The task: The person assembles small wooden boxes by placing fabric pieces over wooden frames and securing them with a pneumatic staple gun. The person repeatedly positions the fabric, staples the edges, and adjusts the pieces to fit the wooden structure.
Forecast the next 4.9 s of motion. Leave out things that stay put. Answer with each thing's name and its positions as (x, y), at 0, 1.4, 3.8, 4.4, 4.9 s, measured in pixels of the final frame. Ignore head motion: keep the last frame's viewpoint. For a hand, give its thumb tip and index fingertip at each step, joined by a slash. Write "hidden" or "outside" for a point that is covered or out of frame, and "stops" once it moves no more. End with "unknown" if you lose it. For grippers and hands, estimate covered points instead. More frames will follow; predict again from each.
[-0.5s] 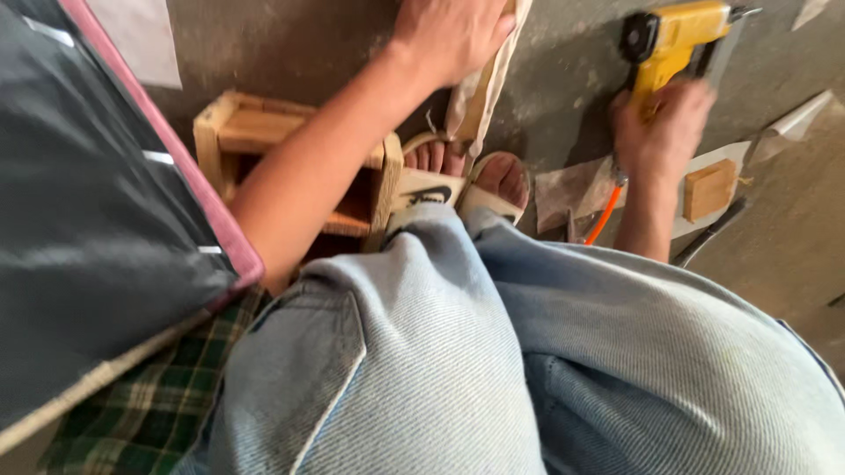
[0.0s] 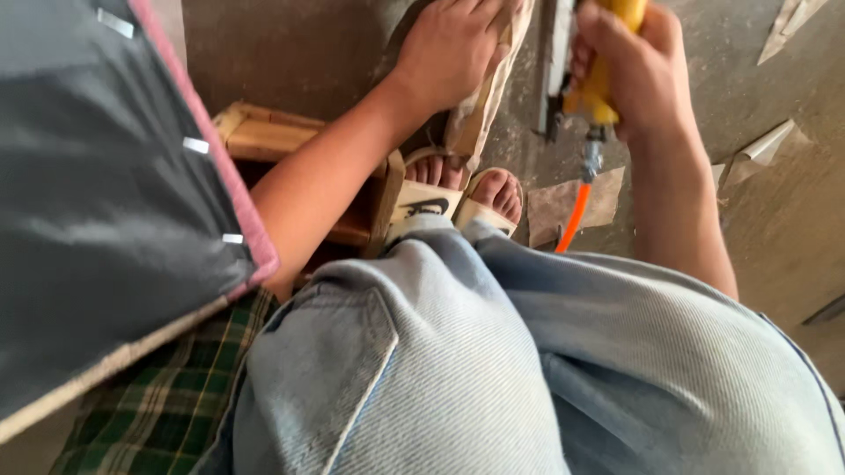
yellow pneumatic staple gun: (594, 55) (667, 64) (677, 30) (582, 29) (634, 23)
long fabric-wrapped wooden strip: (491, 73) (547, 30) (497, 63) (503, 63) (510, 6)
left hand: (507, 48)/(514, 3) (562, 34)/outside (528, 51)/outside (524, 54)/outside (500, 133)/(508, 40)
right hand: (600, 30)/(597, 35) (546, 61)/(581, 33) (625, 101)/(669, 79) (577, 9)/(566, 24) (596, 32)/outside

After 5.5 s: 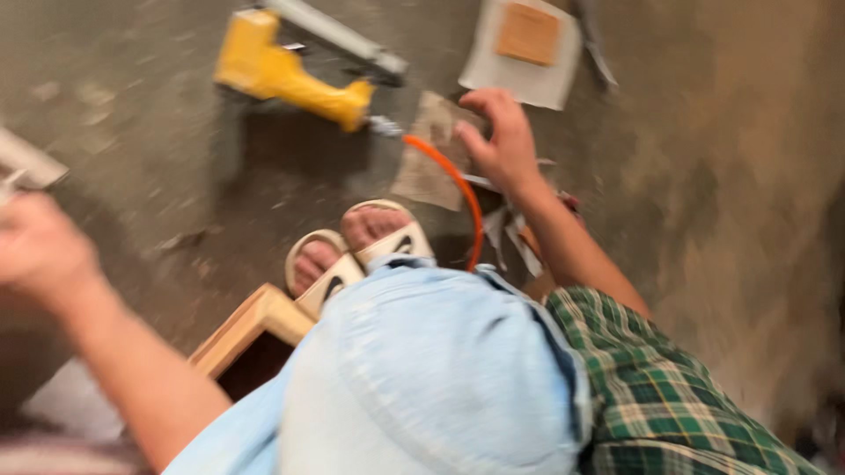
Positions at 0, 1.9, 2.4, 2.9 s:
small square wooden block: (528, 33) (251, 93) (261, 88) (271, 100)
white fabric piece: (520, 53) (256, 119) (258, 112) (280, 116)
left hand: (30, 209)/(40, 206) (267, 162)/(188, 97) (270, 151)/(188, 93) (278, 134)/(256, 108)
right hand: (466, 131)/(472, 104) (301, 97)/(257, 51) (310, 86)/(262, 30) unknown

